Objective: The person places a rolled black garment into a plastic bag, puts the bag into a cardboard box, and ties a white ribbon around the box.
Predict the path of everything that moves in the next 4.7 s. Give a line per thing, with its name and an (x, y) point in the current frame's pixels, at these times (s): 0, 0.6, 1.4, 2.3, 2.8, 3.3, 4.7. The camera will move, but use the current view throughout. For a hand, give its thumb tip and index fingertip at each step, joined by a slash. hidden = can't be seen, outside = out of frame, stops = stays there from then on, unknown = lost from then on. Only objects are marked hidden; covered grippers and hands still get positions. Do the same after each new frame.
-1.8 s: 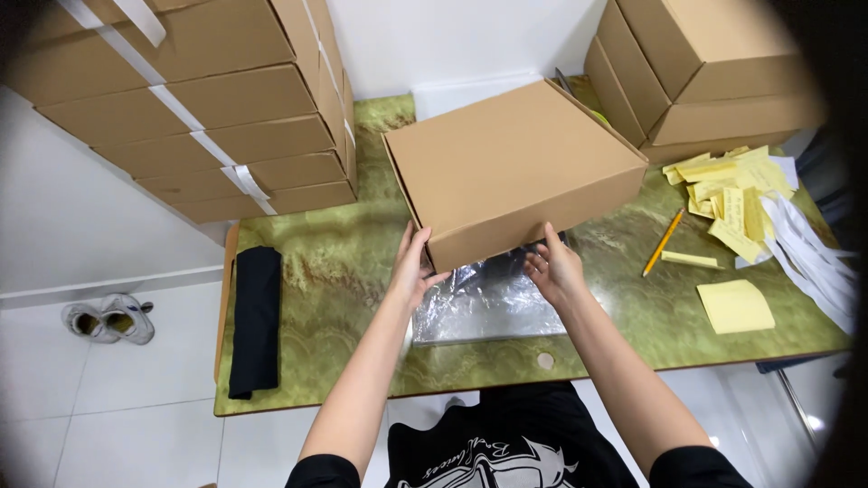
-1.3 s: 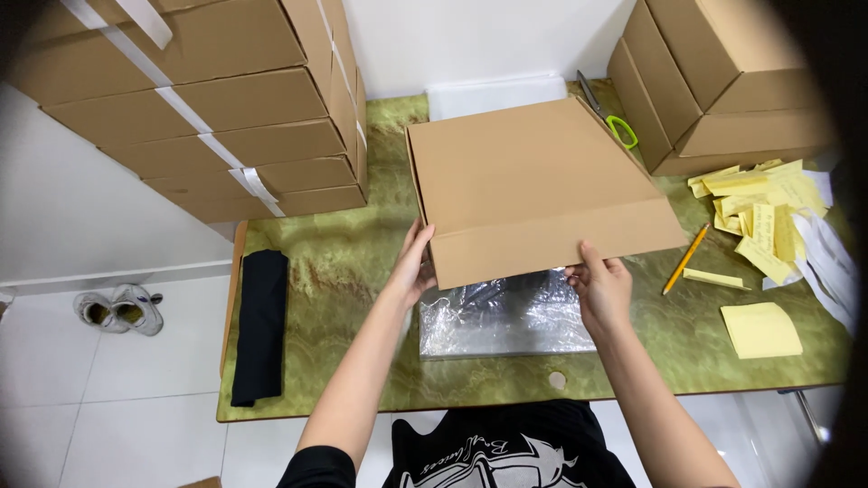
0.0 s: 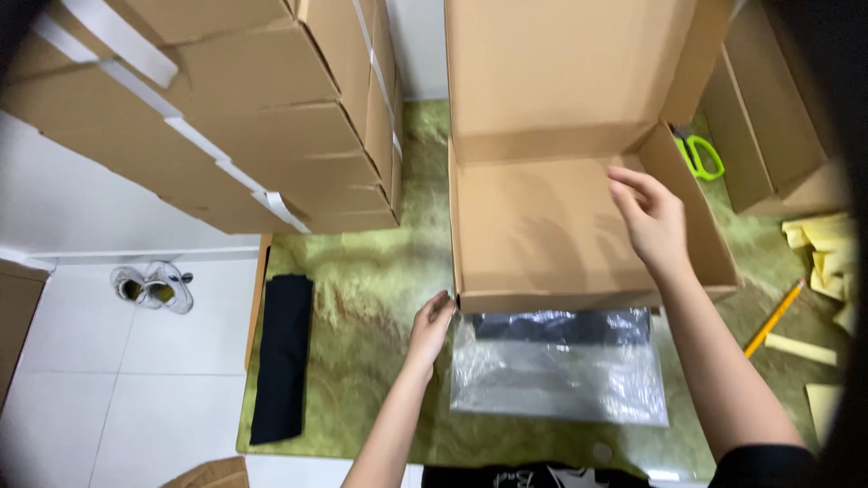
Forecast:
brown cardboard box with hinged lid: (570, 203) (570, 203) (570, 203) (570, 203) (570, 203) (570, 203) (574, 243)
clear plastic bag with rolled black garment: (559, 363) (552, 353) (565, 383) (601, 266) (561, 224) (548, 252) (548, 252)
left hand: (455, 301)/(446, 291) (481, 340)/(451, 311) (483, 362)/(476, 358) (500, 264)/(492, 268) (476, 206)/(477, 207) (463, 239)/(437, 203) (408, 266)/(415, 251)
right hand: (611, 186)/(611, 172) (638, 366)/(652, 360) (666, 400)/(665, 395) (741, 262)/(743, 263) (648, 187)/(653, 182) (683, 141)/(679, 128) (728, 296)/(714, 277)

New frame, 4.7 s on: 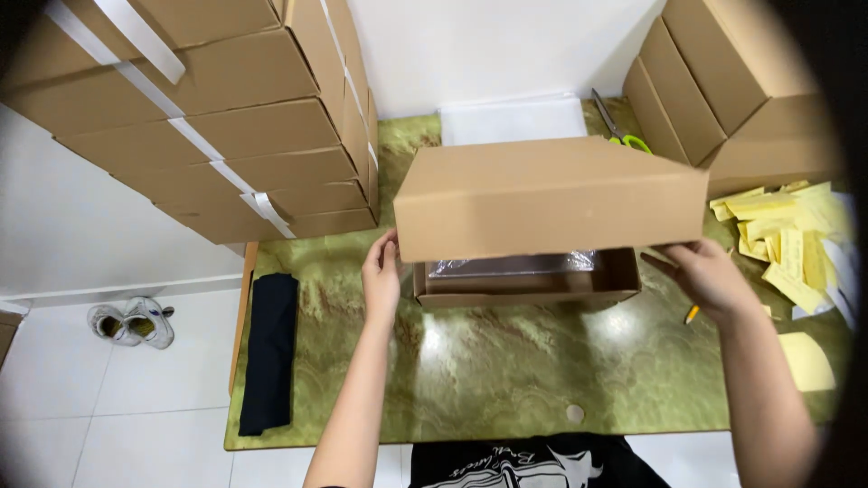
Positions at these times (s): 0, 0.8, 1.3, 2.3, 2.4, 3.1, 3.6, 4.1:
brown cardboard box with hinged lid: (536, 224) (525, 236) (522, 231) (542, 204) (544, 193) (549, 160) stops
left hand: (389, 244)/(395, 232) (425, 281)/(413, 282) (424, 263)/(413, 260) (374, 208)/(399, 203) (368, 198)/(389, 189) (363, 182)/(381, 168) (366, 183)/(385, 168) (401, 168)/(382, 134)
right hand: (661, 247)/(649, 234) (635, 327)/(628, 330) (661, 281)/(663, 282) (736, 199)/(687, 180) (750, 184)/(692, 162) (755, 160)/(710, 138) (756, 158)/(713, 137) (767, 151)/(732, 120)

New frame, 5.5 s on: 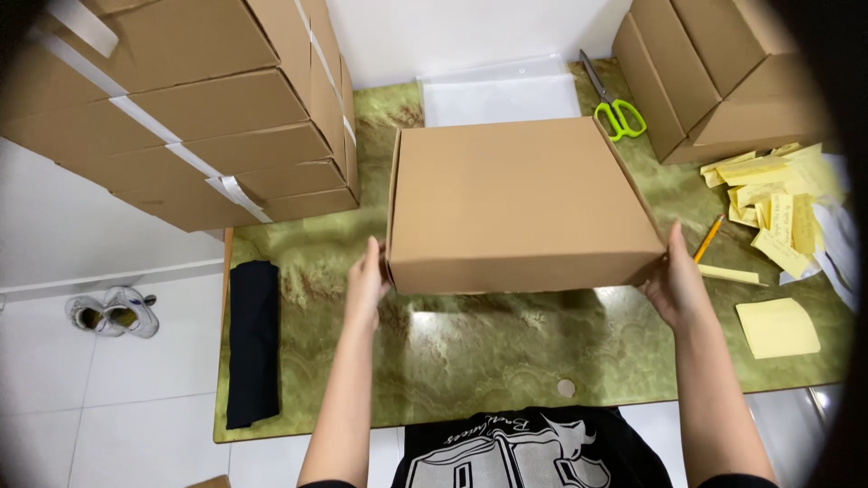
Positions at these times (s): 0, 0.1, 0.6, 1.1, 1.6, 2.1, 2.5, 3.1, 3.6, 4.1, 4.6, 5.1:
brown cardboard box with hinged lid: (515, 206) (515, 212) (517, 218) (541, 260) (538, 273) (552, 290) stops
long white ribbon: hidden hidden hidden (866, 265) (866, 265) (866, 265) (866, 265) (847, 275) outside (823, 308) outside outside
left hand: (372, 240)/(384, 242) (389, 243)/(390, 261) (408, 249)/(407, 264) (427, 301)/(425, 305) (433, 305)/(421, 311) (704, 316)/(678, 288) outside outside outside outside outside outside
right hand: (677, 222)/(637, 221) (662, 232)/(632, 238) (639, 262)/(634, 256) (665, 324)/(659, 313) (673, 328)/(670, 326) (836, 358)/(818, 343) outside outside outside (828, 358)/(815, 333) outside/(678, 486) outside

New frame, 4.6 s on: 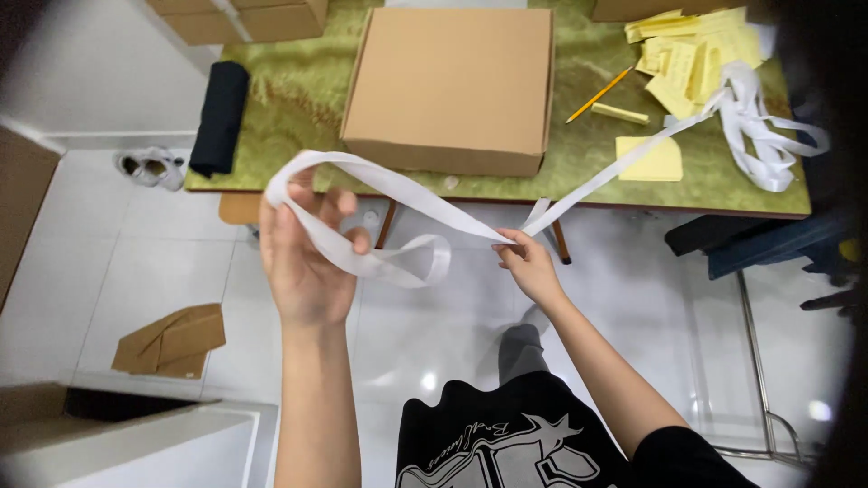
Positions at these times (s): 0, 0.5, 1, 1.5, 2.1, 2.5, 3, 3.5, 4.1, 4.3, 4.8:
long white ribbon: (427, 206) (352, 366) (234, 394) (265, 337) (347, 354) (351, 328) (374, 325) (371, 323) (364, 328) (380, 320) (399, 294)
left hand: (284, 205)/(302, 191) (207, 376)/(212, 359) (147, 469)/(177, 466) (215, 436)/(216, 430) (225, 412)/(244, 425) (333, 367)/(336, 368) (323, 377)/(327, 376) (317, 383)/(323, 383) (330, 378)/(340, 370) (323, 378)/(328, 387) (313, 347)/(309, 365)
right hand: (500, 250)/(496, 232) (335, 378)/(330, 370) (258, 402)/(254, 403) (286, 301)/(273, 304) (479, 225)/(464, 198) (315, 335)/(331, 354) (364, 308)/(368, 315) (372, 328)/(388, 329) (344, 357)/(360, 361) (382, 321)/(397, 331) (437, 281)/(450, 291)

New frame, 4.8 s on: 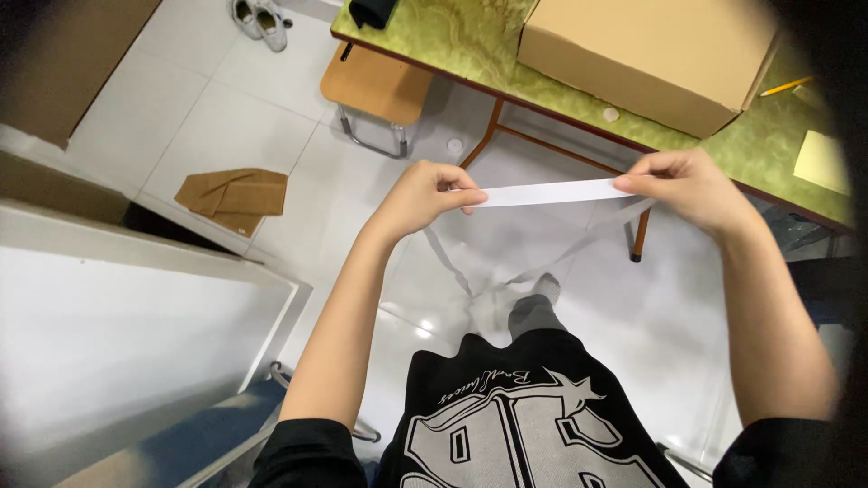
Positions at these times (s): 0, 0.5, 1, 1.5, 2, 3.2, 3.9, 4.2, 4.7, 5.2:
brown cardboard box with hinged lid: (648, 57) (648, 57) (648, 57) (648, 57) (648, 57) (679, 7) outside outside stops
long white ribbon: (549, 192) (638, 83) (662, 10) (663, 4) (656, 20) outside (781, 6) (763, 12) (724, 4) (652, 9)
left hand: (485, 196)/(474, 212) (527, 65)/(510, 79) outside outside outside outside outside outside outside outside
right hand: (615, 184)/(626, 198) (766, 96)/(767, 108) (777, 35)/(772, 53) (776, 40)/(772, 52) (776, 52)/(769, 68) (814, 19)/(810, 21) outside outside/(803, 7) (706, 15)/(696, 23) (643, 11)/(638, 26)

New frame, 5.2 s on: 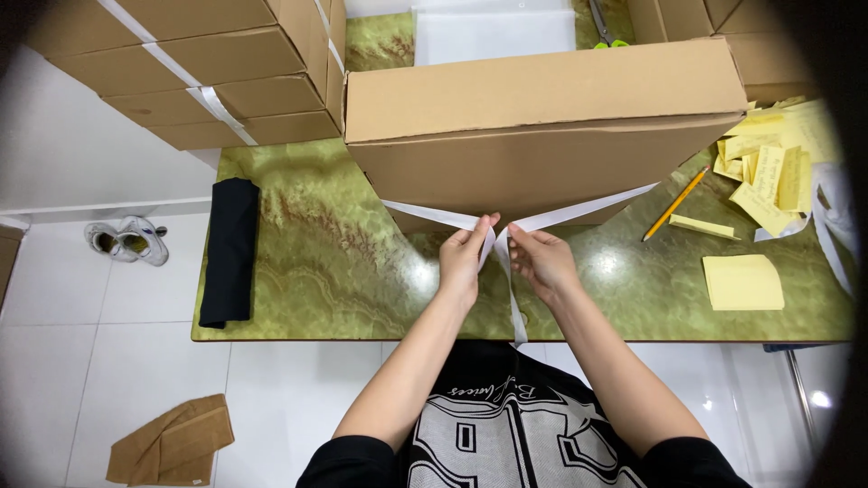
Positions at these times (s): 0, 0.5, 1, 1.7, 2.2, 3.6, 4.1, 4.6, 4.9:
left hand: (489, 214)/(492, 220) (511, 214)/(512, 226) (519, 206)/(514, 232) (511, 208)/(514, 221) (504, 211)/(507, 218) (492, 244)/(501, 232) (519, 184)/(559, 169) outside outside
right hand: (508, 227)/(510, 237) (493, 231)/(497, 242) (509, 225)/(509, 224) (502, 237)/(539, 218) (523, 247)/(515, 224) (524, 219)/(525, 225) (530, 220)/(529, 229) (526, 221)/(523, 231) (525, 219)/(520, 228)

